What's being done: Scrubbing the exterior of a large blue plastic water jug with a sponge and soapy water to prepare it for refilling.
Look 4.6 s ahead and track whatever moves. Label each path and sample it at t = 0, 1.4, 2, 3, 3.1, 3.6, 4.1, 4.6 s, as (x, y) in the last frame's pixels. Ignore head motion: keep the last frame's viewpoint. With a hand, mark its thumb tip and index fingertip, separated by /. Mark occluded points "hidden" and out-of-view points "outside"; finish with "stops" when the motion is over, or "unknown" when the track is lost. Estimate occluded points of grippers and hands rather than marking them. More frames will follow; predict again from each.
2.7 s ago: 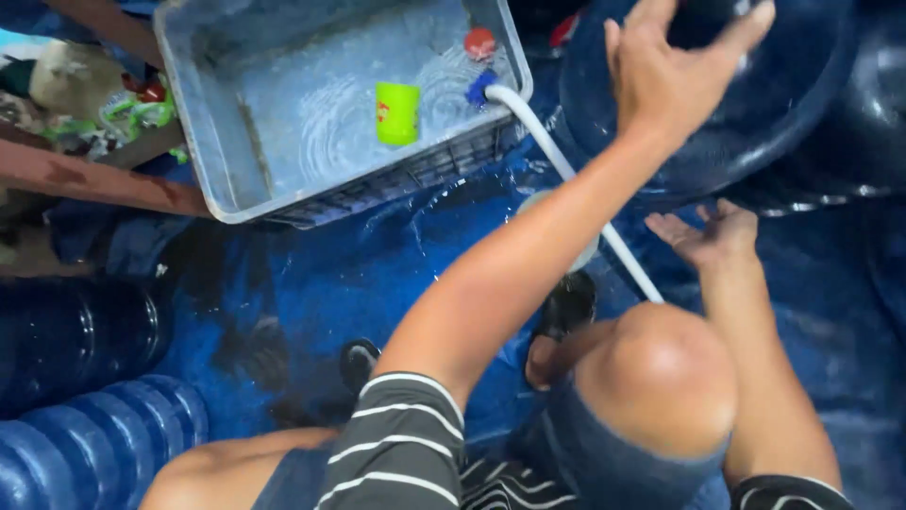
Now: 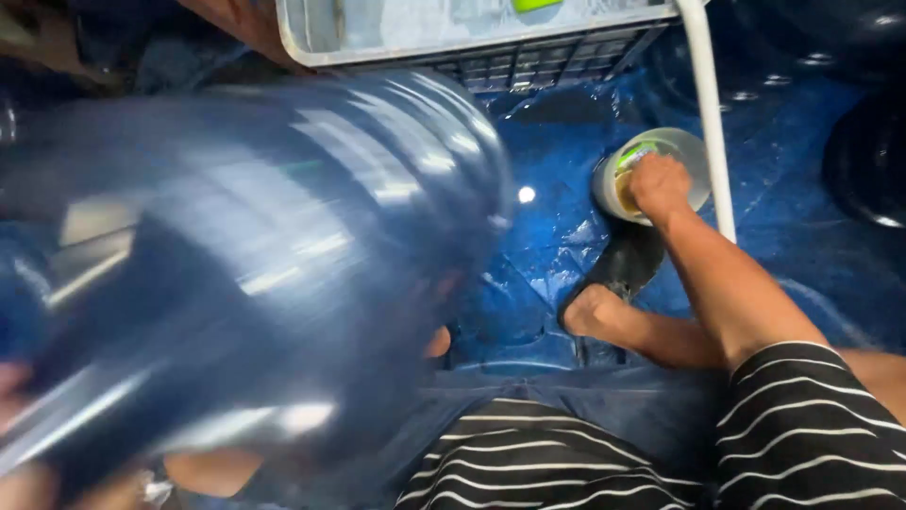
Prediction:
large blue plastic water jug: hidden (442, 255) (434, 242) (437, 237) (438, 239) (451, 240) (448, 252) (449, 272)
yellow sponge: (627, 191) (459, 222) (455, 239) (488, 239) (486, 285) (507, 286) (477, 238) (500, 197)
right hand: (634, 181)/(648, 182) (470, 252)/(463, 209) (470, 284)/(443, 253) (506, 280)/(493, 251) (504, 301)/(490, 278) (520, 304)/(500, 277) (498, 280)/(466, 244) (522, 272)/(488, 205)

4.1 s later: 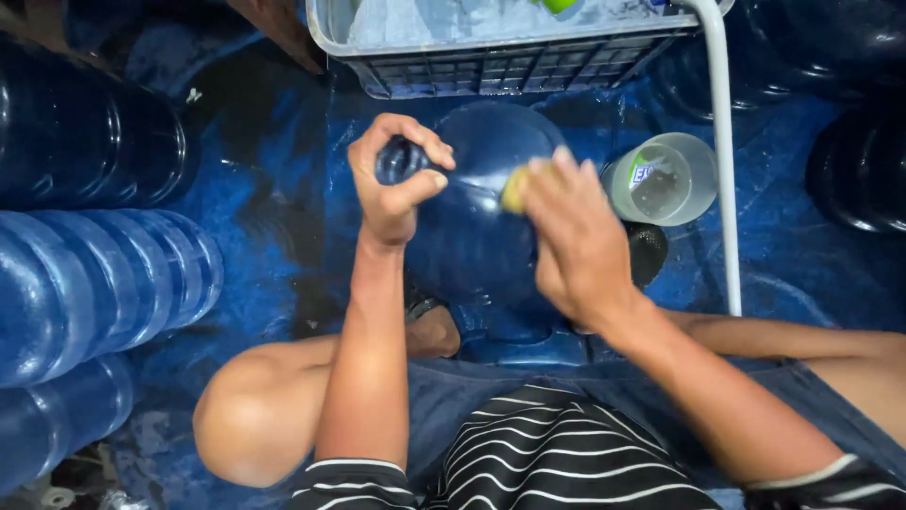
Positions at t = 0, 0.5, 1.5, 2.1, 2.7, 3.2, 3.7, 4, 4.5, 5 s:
large blue plastic water jug: (488, 205) (494, 219) (484, 202) (490, 206) (498, 216) (495, 212) (475, 206) (478, 221) (493, 220) (482, 220)
yellow sponge: (522, 190) (543, 156) (519, 196) (512, 252) (650, 165) (657, 180) (537, 193) (549, 171) (480, 203) (571, 204)
left hand: (447, 177)/(419, 150) (468, 185)/(453, 164) (425, 143)/(418, 111) (405, 143)/(399, 131) (439, 165)/(421, 160) (461, 170)/(449, 139) (412, 120)/(386, 106) (424, 136)/(402, 121) (455, 147)/(441, 133) (429, 146)/(405, 128)
right hand: (538, 233)/(511, 195) (555, 233)/(532, 163) (548, 269)/(511, 201) (555, 283)/(519, 238) (659, 204)/(644, 170) (648, 193)/(657, 179) (556, 233)/(555, 200) (547, 211)/(542, 192) (507, 209)/(499, 197) (595, 218)/(576, 201)

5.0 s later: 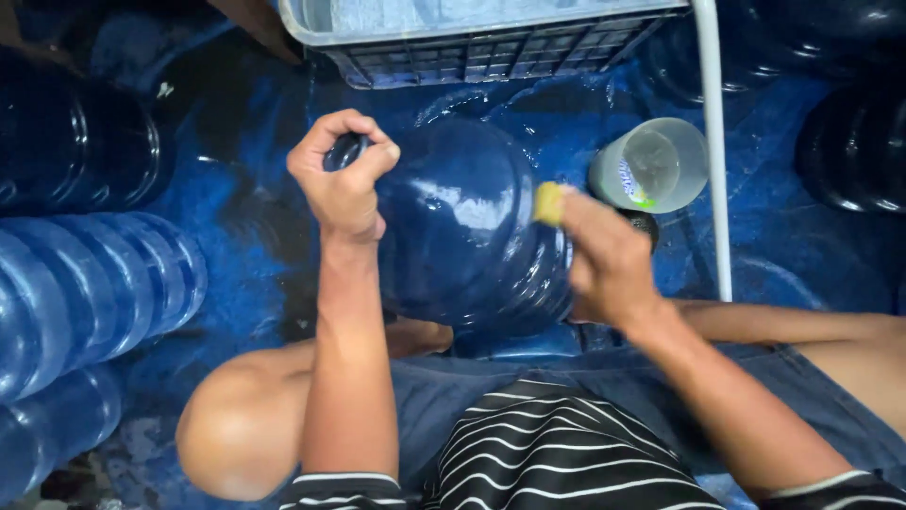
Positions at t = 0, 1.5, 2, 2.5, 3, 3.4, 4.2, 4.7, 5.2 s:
large blue plastic water jug: (460, 222) (472, 203) (466, 205) (453, 185) (455, 186) (467, 192) (464, 202) (470, 211) (469, 203)
yellow sponge: (549, 204) (636, 174) stops
small dark scrub brush: hidden (619, 152) (631, 168) (577, 163) (494, 217) (508, 216) (485, 238) (524, 156) (466, 200)
left hand: (400, 149)/(374, 132) (417, 208)/(388, 186) (413, 207)/(389, 163) (395, 117)/(353, 105) (389, 126)/(352, 113) (414, 138)/(386, 117) (428, 157)/(407, 138) (433, 157)/(411, 143) (439, 147)/(411, 144)
right hand: (576, 214)/(556, 197) (620, 150)/(626, 147) (628, 161)/(633, 163) (578, 166)/(574, 143) (510, 234)/(486, 203) (535, 226)/(511, 198) (513, 227)/(464, 208) (516, 198)/(490, 163) (469, 209)/(468, 157)

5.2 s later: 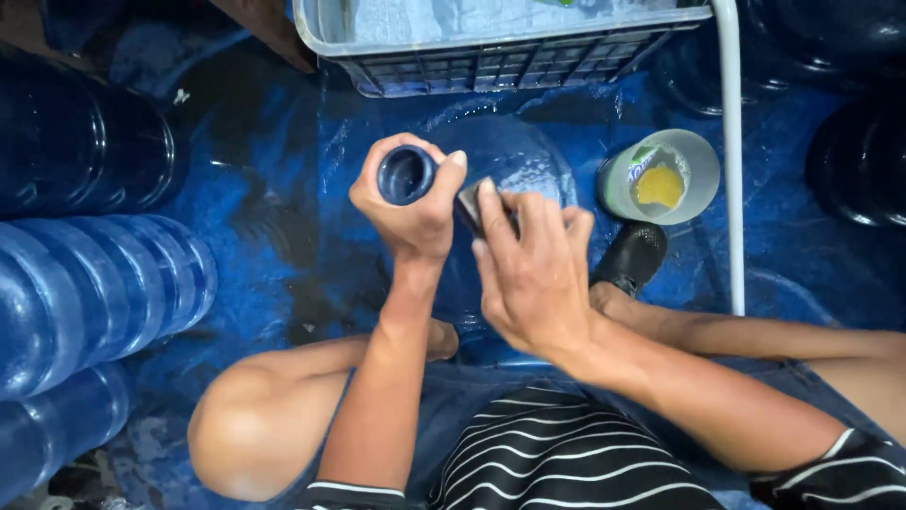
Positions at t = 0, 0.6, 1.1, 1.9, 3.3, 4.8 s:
large blue plastic water jug: (488, 213) (470, 209) (465, 218) (467, 222) (485, 209) (501, 215)
small dark scrub brush: (484, 210) (494, 250) (567, 206) (538, 234) (486, 244) (508, 178)
left hand: (461, 157)/(434, 152) (421, 153)/(398, 142) (411, 161)/(386, 138) (432, 176)/(407, 148) (462, 187)/(438, 160) (502, 191)/(450, 140)
right hand: (488, 219)/(490, 168) (537, 242)/(492, 204) (560, 240)/(546, 211) (551, 259)/(532, 228) (520, 252)/(492, 216) (535, 205)/(520, 157)

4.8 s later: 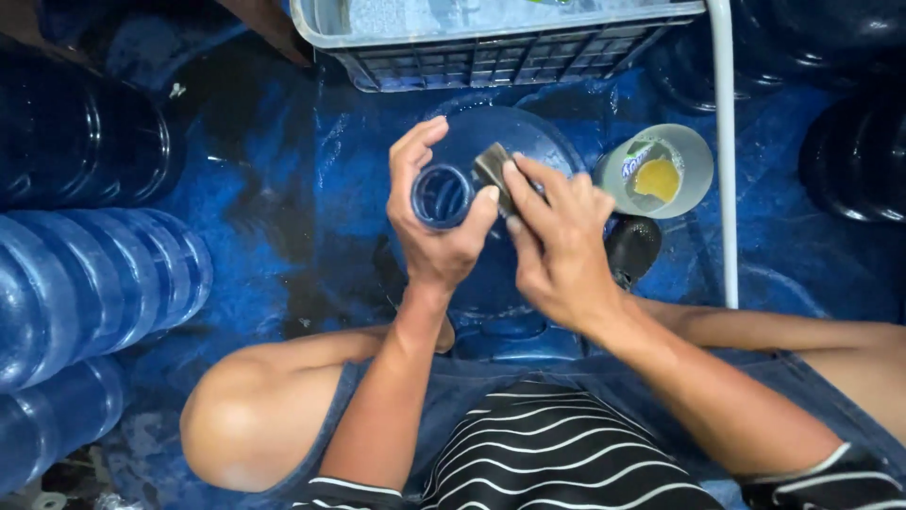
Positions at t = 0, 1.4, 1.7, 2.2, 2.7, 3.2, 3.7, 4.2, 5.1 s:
large blue plastic water jug: (495, 213) (454, 198) (453, 200) (447, 201) (451, 210) (450, 212) (449, 211) (451, 199) (452, 216)
small dark scrub brush: (503, 176) (498, 273) (486, 279) (512, 256) (542, 203) (486, 275) (541, 213) (496, 246) (527, 235)
left hand: (497, 188)/(445, 137) (371, 137)/(337, 122) (367, 135)/(327, 120) (364, 141)/(322, 122) (386, 151)/(351, 122) (401, 161)/(371, 129) (398, 157)/(371, 127) (380, 139)/(335, 120) (396, 159)/(366, 134)
right hand: (530, 203)/(515, 155) (517, 290)/(494, 269) (510, 276)/(496, 262) (511, 256)/(504, 242) (534, 244)/(533, 212) (529, 281)/(496, 248) (542, 274)/(514, 231) (530, 276)/(493, 235) (543, 271)/(508, 236)

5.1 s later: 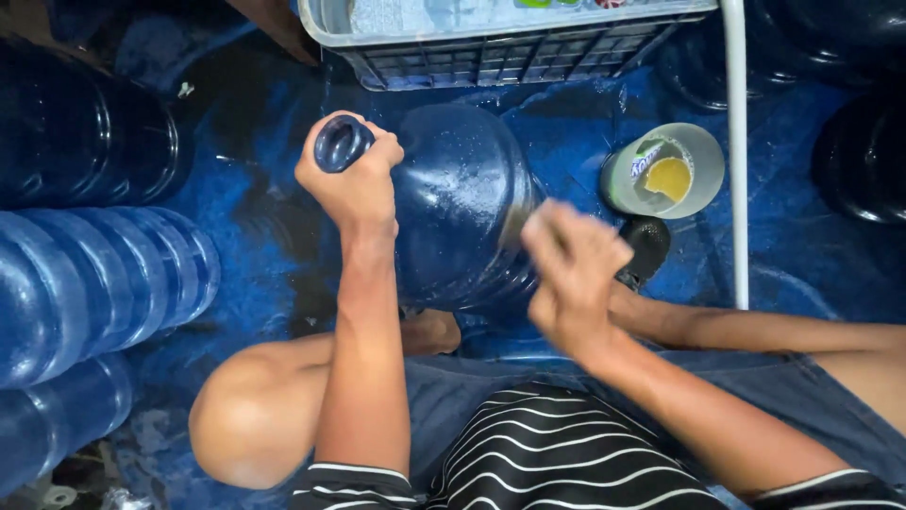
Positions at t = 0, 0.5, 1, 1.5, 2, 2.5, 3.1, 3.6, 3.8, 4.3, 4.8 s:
large blue plastic water jug: (453, 208) (460, 205) (466, 209) (472, 211) (473, 210) (469, 212) (455, 203) (452, 207) (450, 206) (450, 200) (456, 200)
small dark scrub brush: (528, 227) (535, 216) (515, 223) (497, 227) (491, 255) (562, 183) (548, 231) (530, 223) (532, 243) (513, 198) (470, 231)
left hand: (396, 152)/(365, 127) (417, 157)/(393, 123) (439, 181)/(417, 146) (451, 192)/(436, 156) (447, 187)/(430, 152) (436, 185)/(415, 147) (402, 175)/(375, 133) (398, 177)/(373, 131) (390, 168)/(376, 122) (396, 166)/(381, 119) (404, 167)/(390, 123)
right hand: (545, 263)/(508, 228) (568, 250)/(533, 209) (551, 269)/(508, 225) (544, 258)/(494, 211) (532, 298)/(489, 246) (569, 234)/(551, 200) (540, 255)/(534, 236) (544, 250)/(529, 227) (538, 255)/(526, 240) (540, 244)/(514, 201) (506, 267)/(471, 220)

